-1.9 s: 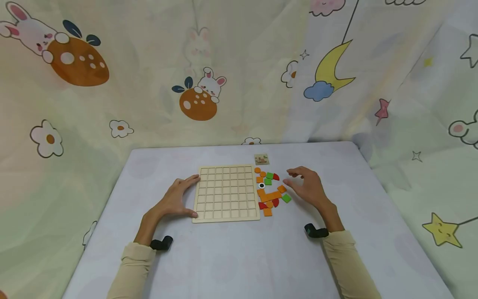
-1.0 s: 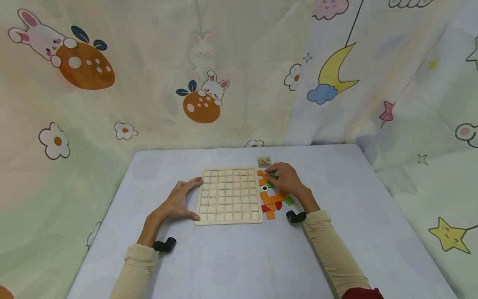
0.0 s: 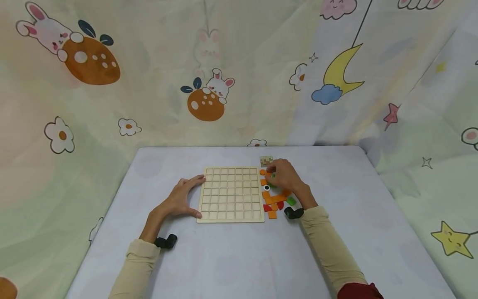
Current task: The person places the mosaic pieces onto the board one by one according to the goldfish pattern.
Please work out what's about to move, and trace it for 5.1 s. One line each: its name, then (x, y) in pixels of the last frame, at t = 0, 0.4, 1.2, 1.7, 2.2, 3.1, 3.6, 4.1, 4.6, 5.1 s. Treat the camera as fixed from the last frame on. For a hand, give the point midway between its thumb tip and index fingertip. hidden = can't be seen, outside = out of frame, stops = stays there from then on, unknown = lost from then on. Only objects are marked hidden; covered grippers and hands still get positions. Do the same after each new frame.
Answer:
orange round mosaic piece: (267, 176) (256, 179) (224, 191) (214, 196) (209, 198) stops
right hand: (268, 176) (256, 180) (224, 193) (213, 198) (208, 199) (205, 201) (209, 196) (221, 187) (240, 177) (259, 171)

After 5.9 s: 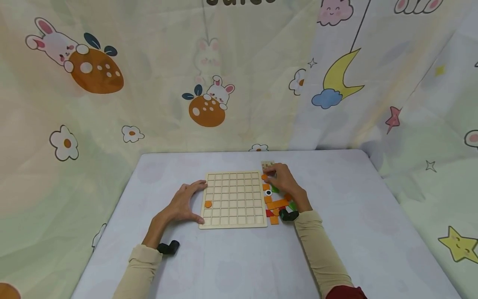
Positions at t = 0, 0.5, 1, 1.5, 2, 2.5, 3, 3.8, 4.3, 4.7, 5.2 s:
orange round mosaic piece: (264, 177) (265, 177) (265, 177) (262, 177) (250, 179) (239, 183) (221, 187) (211, 190) stops
right hand: (266, 176) (265, 177) (265, 177) (263, 178) (250, 180) (238, 184) (221, 188) (210, 190) (209, 189) (210, 190) (219, 191)

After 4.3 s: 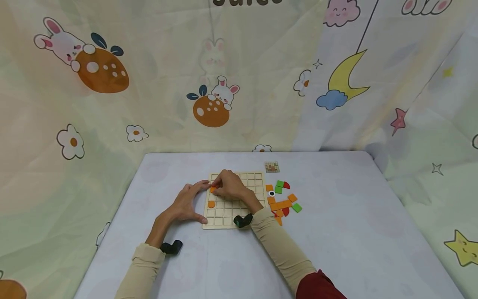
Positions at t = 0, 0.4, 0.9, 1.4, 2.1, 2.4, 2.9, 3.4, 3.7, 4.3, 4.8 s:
orange round mosaic piece: (279, 213) (279, 213) (279, 213) (279, 213) (279, 213) (279, 213) (281, 215) (282, 216) (281, 213) (266, 210) (246, 208)
right hand: (213, 189) (213, 190) (223, 191) (239, 197) (274, 208) (281, 214) (282, 218) (283, 218) (282, 216) (267, 211) (247, 210)

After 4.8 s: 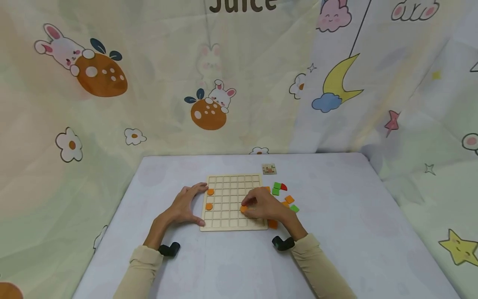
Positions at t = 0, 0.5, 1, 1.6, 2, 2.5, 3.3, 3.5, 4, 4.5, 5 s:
orange round mosaic piece: (243, 209) (227, 212) (219, 214) stops
right hand: (244, 211) (227, 213) (219, 215) (217, 216) (216, 217) (215, 217) (235, 208) (240, 207) (253, 204) (268, 203) (282, 213)

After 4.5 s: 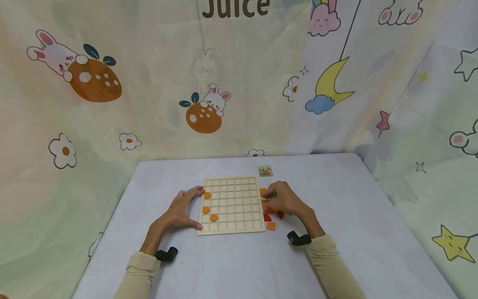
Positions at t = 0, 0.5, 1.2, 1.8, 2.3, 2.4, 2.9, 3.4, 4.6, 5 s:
red quarter-circle mosaic piece: (281, 214) (281, 214) (283, 218) (285, 218) (275, 213) (272, 212) (251, 212) (240, 214) (223, 216) (222, 216)
right hand: (264, 205) (278, 214) (283, 220) (285, 221) (275, 216) (271, 216) (250, 215) (239, 219) (223, 220) (223, 220)

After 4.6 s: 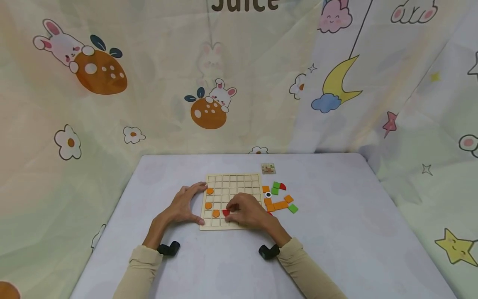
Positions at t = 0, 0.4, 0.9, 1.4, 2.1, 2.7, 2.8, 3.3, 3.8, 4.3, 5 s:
black and white eye piece: (268, 194) (268, 194) (268, 194) (268, 194) (268, 194) (270, 195) (270, 195) (271, 194) (267, 194) (259, 196) (246, 198)
right hand: (226, 216) (226, 216) (227, 215) (241, 210) (270, 195) (271, 198) (271, 198) (271, 197) (267, 196) (259, 199) (246, 201)

